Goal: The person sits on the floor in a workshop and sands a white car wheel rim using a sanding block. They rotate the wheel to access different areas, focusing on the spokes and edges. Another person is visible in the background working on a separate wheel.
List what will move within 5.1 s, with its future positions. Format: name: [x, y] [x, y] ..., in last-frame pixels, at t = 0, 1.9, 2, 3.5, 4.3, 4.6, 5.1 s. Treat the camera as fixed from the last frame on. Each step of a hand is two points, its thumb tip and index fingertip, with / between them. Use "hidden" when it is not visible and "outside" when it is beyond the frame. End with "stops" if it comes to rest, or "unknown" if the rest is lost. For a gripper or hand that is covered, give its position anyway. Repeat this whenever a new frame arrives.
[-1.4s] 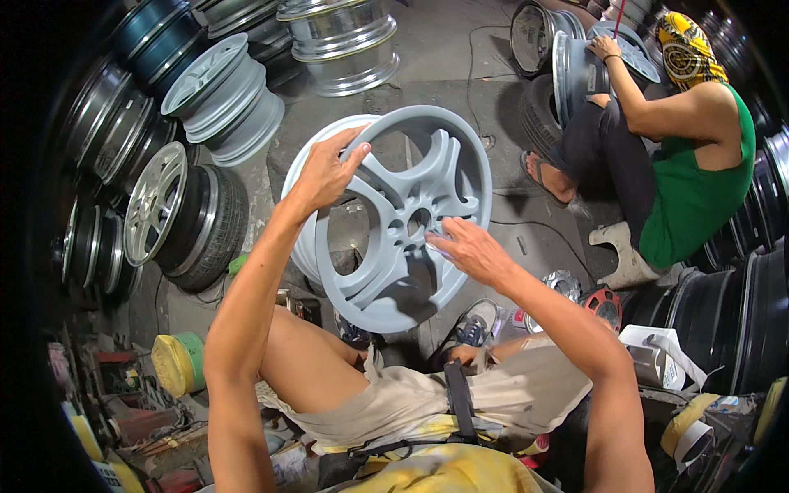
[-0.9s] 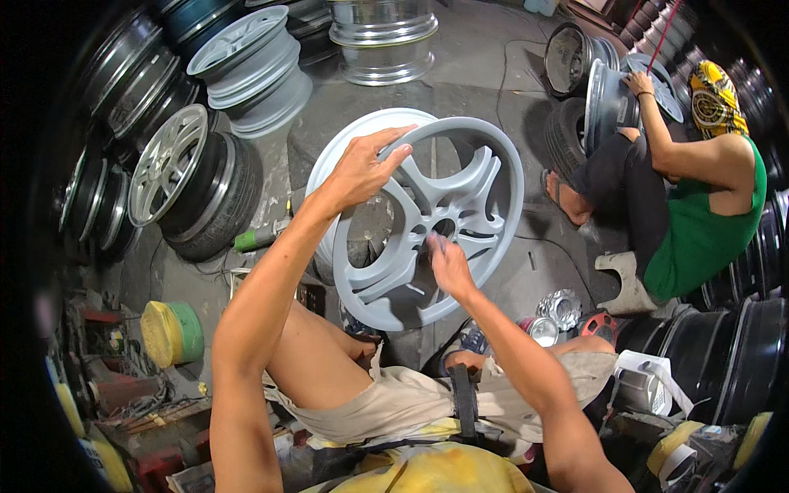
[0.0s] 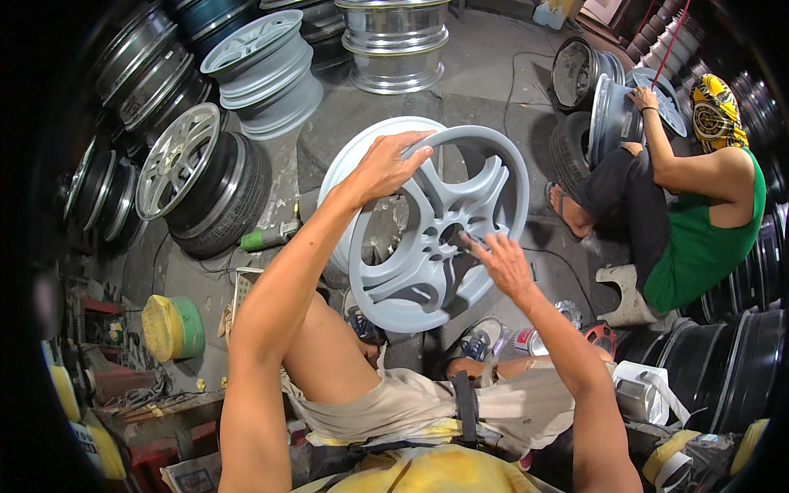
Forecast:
white car wheel rim: [425, 226] [426, 223] [424, 225] [425, 226] [427, 247] [432, 243] [423, 238]
purple sandpaper piece: [475, 240] [457, 233] [454, 235] [507, 289] [524, 281] [525, 300] [523, 302]
left hand: [431, 152]/[435, 135] [418, 152]/[417, 138] [418, 153]/[417, 139] [401, 178]/[390, 154] [370, 201]/[359, 191] [380, 168]/[357, 177] [380, 156]/[360, 163]
right hand: [478, 260]/[464, 235] [454, 244]/[454, 244] [452, 232]/[449, 246] [502, 286]/[505, 294] [521, 272]/[515, 275] [518, 290]/[513, 297] [517, 298]/[521, 303]

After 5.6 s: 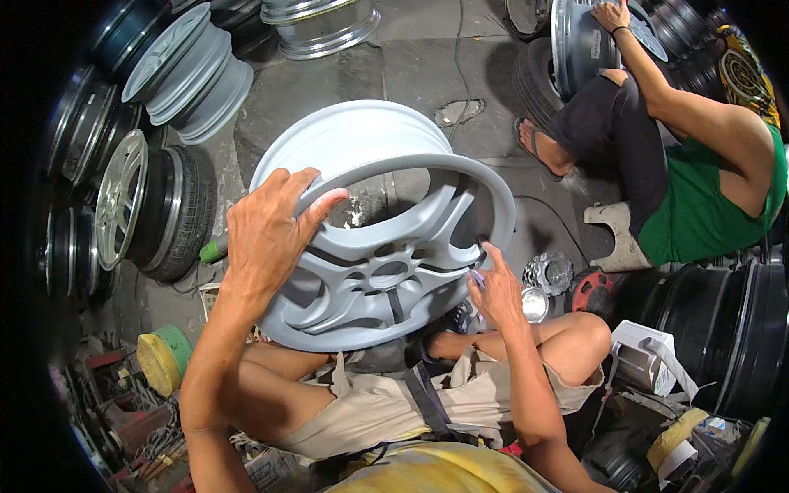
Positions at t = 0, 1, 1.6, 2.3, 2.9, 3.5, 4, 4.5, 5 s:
white car wheel rim: [380, 230] [360, 234] [369, 239] [365, 234] [355, 209] [345, 228] [334, 232] [317, 237] [338, 219]
purple sandpaper piece: [477, 279] [511, 263] [479, 260] [488, 230] [445, 174] [434, 183] [417, 157] [435, 155] hidden
left hand: [337, 197]/[313, 177] [302, 179]/[285, 173] [306, 192]/[286, 207] [254, 173]/[266, 189] [258, 229]/[268, 261] [309, 156]/[306, 133] [310, 156]/[307, 136] [324, 144]/[322, 125] [391, 125]/[366, 109]
right hand: [471, 278]/[479, 277] [507, 250]/[504, 252] [474, 250]/[467, 255] [476, 223]/[479, 227] [445, 172]/[443, 183] [430, 180]/[431, 188] [434, 170]/[441, 158] [453, 161]/[466, 152] [490, 271]/[499, 263]

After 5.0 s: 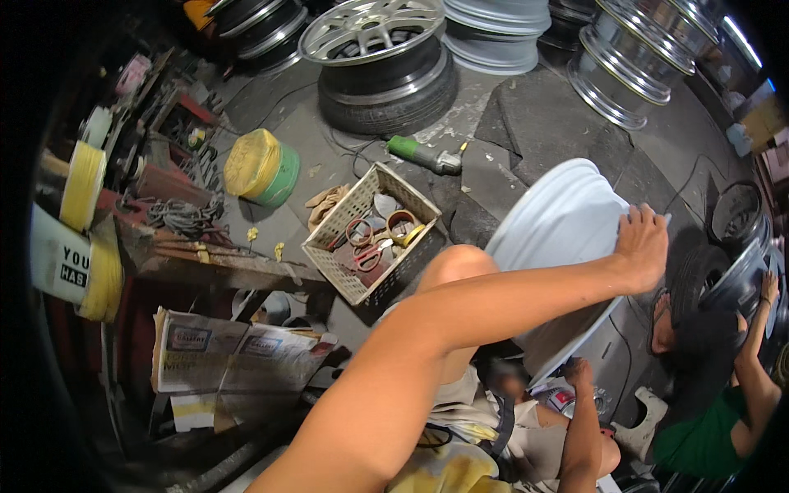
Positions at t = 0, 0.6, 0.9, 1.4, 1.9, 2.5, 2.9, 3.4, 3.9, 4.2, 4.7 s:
white car wheel rim: [567, 253] [574, 267] [568, 263] [557, 235] [555, 232] [551, 226] [554, 228] [550, 224] [551, 221] [550, 216] [554, 223]
brown sandpaper strip: hidden hidden hidden hidden hidden hidden hidden [531, 490] [531, 490] outside outside
wide masking tape roll: hidden hidden hidden hidden [483, 456] [477, 459] [476, 453] [528, 431] stops
yellow tape roll: hidden hidden hidden [497, 434] [532, 434] [532, 434] [532, 434] hidden hidden hidden hidden
left hand: [656, 245]/[650, 218] [646, 232]/[642, 224] [625, 170]/[624, 157] [617, 147]/[609, 129] [608, 143]/[599, 121] [599, 133]/[589, 108] [606, 138]/[599, 117] [602, 133]/[593, 108] [603, 129]/[595, 105] [598, 125]/[588, 105] [606, 134]/[596, 110]
right hand: [562, 366]/[570, 367] [577, 364]/[596, 354] [669, 399]/[676, 395] [483, 441]/[503, 430] [491, 461]/[504, 463] [460, 472]/[482, 459] [447, 470]/[474, 456] [488, 468]/[506, 464] [456, 459]/[469, 458] [456, 464]/[467, 465] [530, 466]/[524, 469]

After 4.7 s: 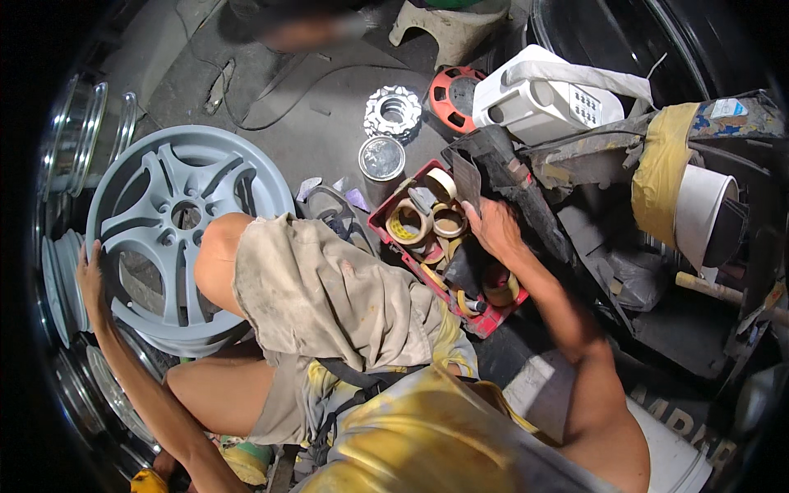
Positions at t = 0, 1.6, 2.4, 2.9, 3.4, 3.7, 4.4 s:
white car wheel rim: [185, 234] [240, 112] [233, 125] [239, 139] [238, 129] [235, 124] [235, 118]
left hand: [95, 241]/[90, 241] [271, 451]/[273, 449] [382, 435]/[383, 432] [395, 435]/[395, 437] [364, 447]/[364, 456] [350, 440]/[355, 446] [350, 432]/[354, 440]
right hand: [465, 209]/[477, 209] [224, 30]/[271, 16] [215, 45]/[259, 25] [223, 53]/[258, 30] [228, 38]/[253, 24] [220, 45]/[260, 26] [227, 36]/[255, 19]

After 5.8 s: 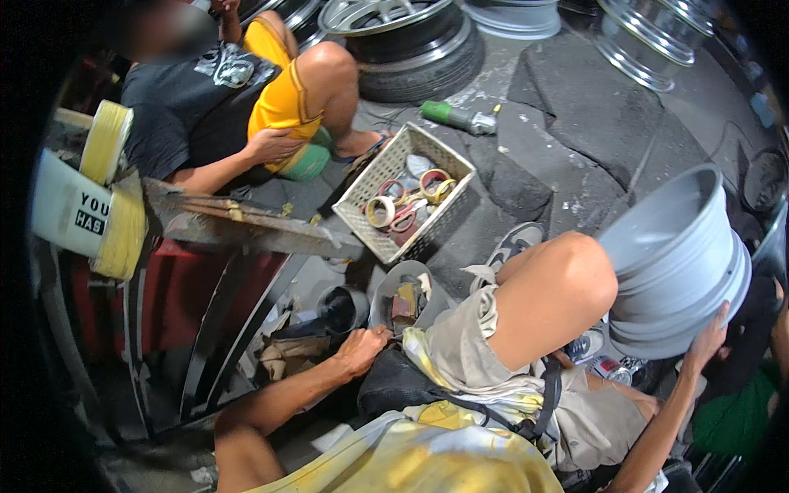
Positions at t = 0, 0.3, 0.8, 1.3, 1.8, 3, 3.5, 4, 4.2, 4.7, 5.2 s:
round grey tub of sandpaper scraps: [408, 302] [450, 245] [484, 207] stops
left hand: [378, 346]/[386, 337] [418, 289]/[429, 280] [468, 236]/[461, 230] [465, 204]/[463, 195] [462, 200]/[466, 192] [475, 203]/[471, 204] [464, 215]/[465, 212] [478, 214]/[476, 204] [473, 204]/[471, 204] [464, 197]/[462, 197] [471, 226]/[470, 209]
right hand: [726, 304]/[716, 302] [727, 302]/[714, 302] [726, 314]/[717, 311] [727, 313]/[715, 310] [726, 314]/[715, 309] [723, 320]/[713, 319] stops

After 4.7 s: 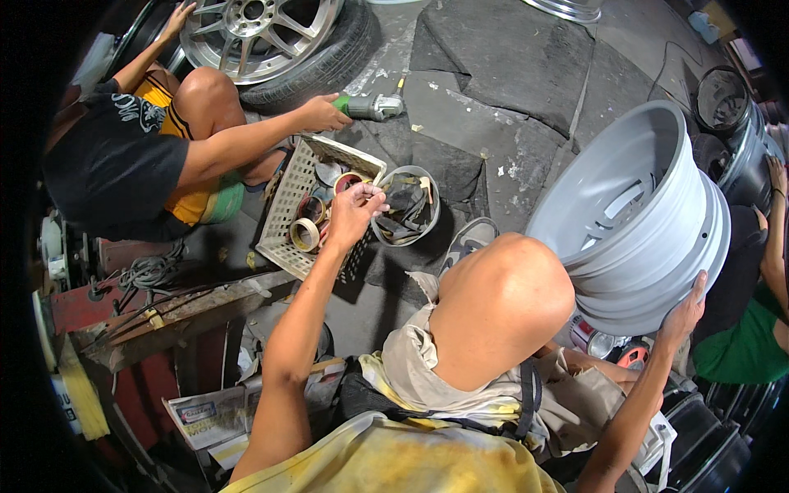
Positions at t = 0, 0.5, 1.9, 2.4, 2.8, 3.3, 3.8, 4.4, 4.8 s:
white car wheel rim: [632, 219] [633, 221] [643, 227] [643, 227] [643, 227] [618, 193] [596, 175] [556, 160] [553, 161]
dark sanding block: hidden [407, 205] [723, 263] [712, 261] [706, 280] [710, 294] [676, 280] [636, 213] [651, 172]
left hand: [384, 197]/[382, 197] [401, 224]/[396, 205] [731, 249]/[725, 236] [719, 251]/[708, 249] [715, 272]/[705, 264] [698, 236]/[702, 197] [663, 162]/[682, 131] [660, 113]/[651, 93] [673, 114]/[663, 104]
right hand: [705, 276]/[694, 268] [704, 278]/[693, 270] [728, 293]/[739, 263] [710, 275]/[710, 262] [709, 285]/[705, 271] [712, 288]/[708, 286] [676, 279]/[681, 276] [635, 202]/[629, 207] [651, 162]/[647, 174]

